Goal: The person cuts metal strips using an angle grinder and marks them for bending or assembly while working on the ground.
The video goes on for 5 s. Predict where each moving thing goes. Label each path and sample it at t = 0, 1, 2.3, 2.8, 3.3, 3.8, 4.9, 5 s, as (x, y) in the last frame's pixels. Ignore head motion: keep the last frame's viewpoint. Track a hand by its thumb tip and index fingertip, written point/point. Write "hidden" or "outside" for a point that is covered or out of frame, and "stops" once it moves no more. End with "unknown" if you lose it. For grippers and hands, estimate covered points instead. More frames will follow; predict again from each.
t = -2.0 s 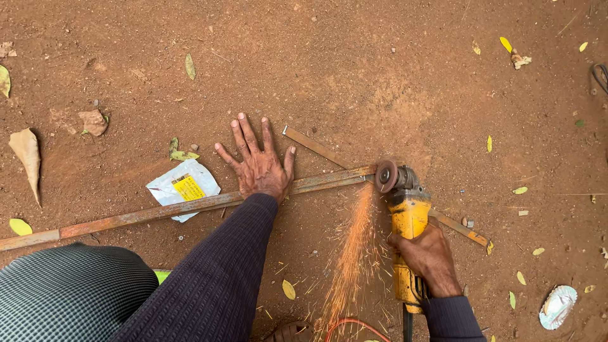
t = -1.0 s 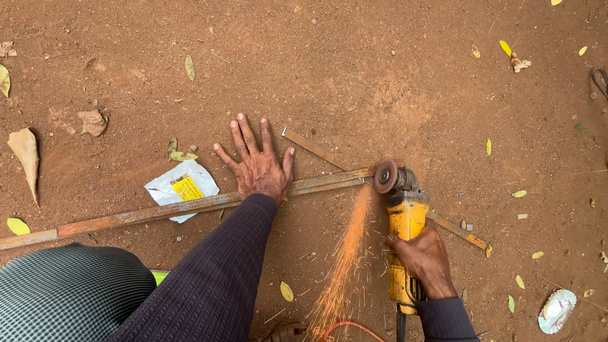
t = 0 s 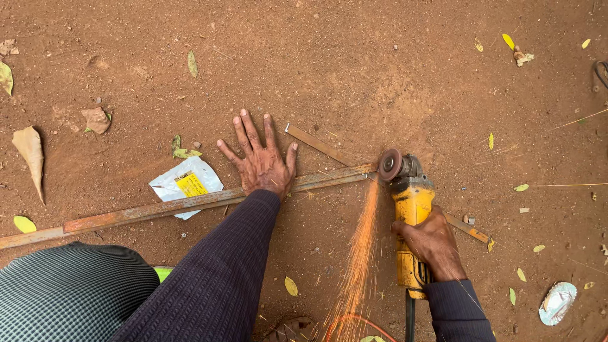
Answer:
yellow angle grinder: (413, 216) (411, 222) (408, 221) stops
left hand: (295, 143)/(265, 116) (296, 142)/(266, 113) (293, 140)/(263, 111) (292, 140)/(262, 110) (293, 141)/(263, 112) (291, 142)/(262, 112) (286, 141)/(259, 113) (283, 141)/(257, 112)
right hand: (398, 229)/(414, 218) (395, 234)/(415, 219) (394, 235)/(418, 218) (391, 236)/(408, 225) (392, 235)/(406, 230) (391, 235)/(412, 221) (388, 234)/(396, 233) (387, 231)/(397, 224)

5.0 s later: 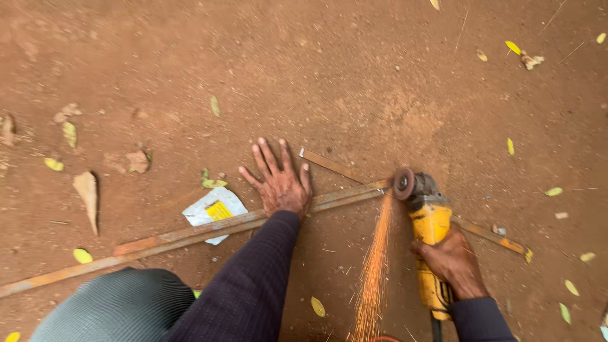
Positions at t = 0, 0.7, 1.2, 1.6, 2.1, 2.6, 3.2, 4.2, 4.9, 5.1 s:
yellow angle grinder: (431, 236) (425, 234) (430, 235) (431, 233) (432, 232) (434, 231) (432, 238) (434, 230) (434, 222) (435, 217)
right hand: (415, 246)/(425, 239) (410, 243)/(429, 237) (412, 249)/(423, 247) (413, 245)/(435, 233) (415, 246)/(433, 235) (417, 242)/(434, 235) (417, 249)/(432, 247) (419, 244)/(437, 232) (419, 238)/(436, 232) (419, 235)/(429, 228)

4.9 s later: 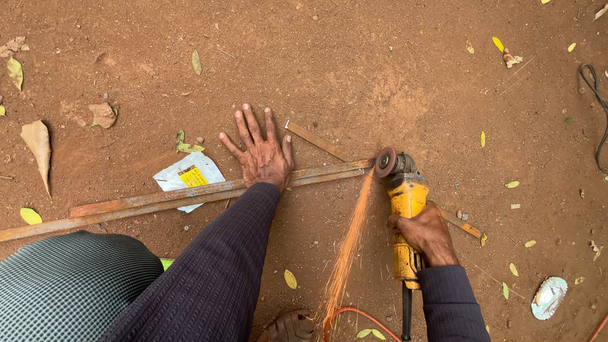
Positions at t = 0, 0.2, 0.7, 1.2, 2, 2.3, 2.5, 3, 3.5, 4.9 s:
yellow angle grinder: (408, 208) (408, 204) (408, 214) (406, 215) (409, 206) (407, 212) (413, 204) (453, 254) (456, 283) (428, 247)
medium-length rusty metal strip: (225, 185) (224, 185) (226, 185) (226, 184) (225, 184) (225, 183) (229, 180) (225, 160) (229, 158) (224, 175)
left hand: (289, 134)/(266, 108) (290, 135)/(266, 108) (290, 135)/(267, 107) (289, 132)/(267, 106) (291, 132)/(270, 106) (292, 131)/(271, 104) (293, 130)/(272, 103) (310, 163)/(296, 146) (305, 154)/(295, 150) (303, 162)/(302, 154)
right hand: (393, 223)/(408, 218) (393, 220)/(402, 214) (394, 228)/(410, 220) (389, 230)/(401, 227) (395, 221)/(407, 215) (391, 227)/(400, 222) (396, 216)/(407, 213) (432, 259)/(442, 251) (435, 289)/(446, 284) (408, 256)/(424, 247)

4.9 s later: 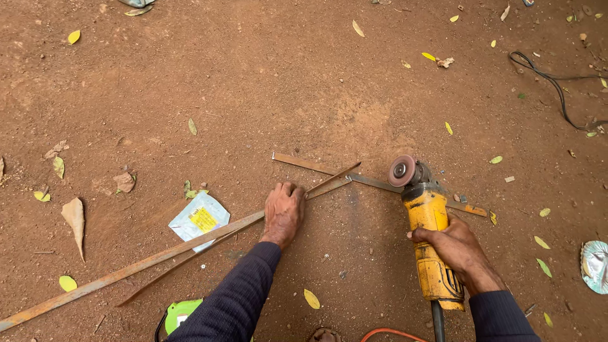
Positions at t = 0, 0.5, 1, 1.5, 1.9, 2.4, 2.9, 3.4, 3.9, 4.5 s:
yellow angle grinder: (428, 225) (429, 225) (414, 206) (398, 200) (399, 200) (400, 197) (402, 196) (403, 194) (401, 191) (408, 195)
left hand: (305, 196)/(302, 191) (301, 194)/(299, 193) (296, 176)/(275, 156) (316, 182)/(285, 152) (314, 191)/(301, 191) (311, 191)/(303, 190) (310, 191)/(304, 184) (310, 189)/(303, 183) (311, 189)/(303, 183) (307, 187)/(303, 178)
right hand: (414, 238)/(427, 229) (414, 237)/(427, 228) (402, 220)/(419, 195) (388, 213)/(406, 190) (388, 212)/(404, 191) (387, 208)/(400, 192) (390, 209)/(405, 192) (391, 209)/(408, 186) (390, 206)/(406, 181) (396, 209)/(412, 187)

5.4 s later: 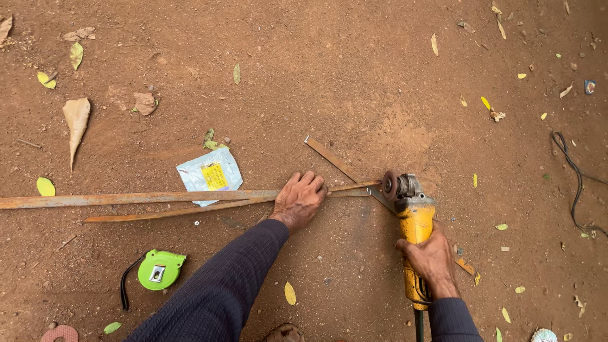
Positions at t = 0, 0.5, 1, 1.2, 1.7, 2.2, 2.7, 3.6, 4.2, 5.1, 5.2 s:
yellow angle grinder: (416, 232) (415, 228) (412, 230) (410, 233) (409, 231) (409, 241) (412, 235) (410, 236) (417, 245) (406, 243) (404, 242)
medium-length rusty metal strip: (237, 203) (236, 199) (233, 195) (232, 195) (234, 192) stops
right hand: (402, 243)/(425, 227) (400, 239)/(421, 224) (395, 240)/(420, 225) (394, 244)/(420, 228) (393, 243)/(420, 227) (394, 253)/(418, 239) (394, 246)/(422, 231) (395, 248)/(419, 235) (399, 255)/(423, 243) (390, 251)/(403, 242) (387, 252)/(400, 242)

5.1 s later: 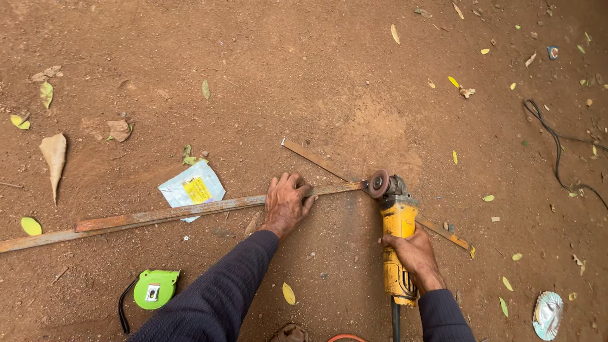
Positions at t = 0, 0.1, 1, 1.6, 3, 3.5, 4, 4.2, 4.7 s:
medium-length rusty metal strip: (228, 204) (227, 204) (232, 212) (234, 209) (231, 209) (229, 210) (230, 211) (230, 213) (237, 213)
right hand: (384, 240)/(397, 229) (382, 241)/(394, 229) (388, 240)/(399, 232) (379, 237)/(388, 230) (377, 240)/(385, 233) (375, 242)/(384, 237) (376, 240)/(387, 237) (380, 241)/(389, 232) (387, 249)/(401, 234)

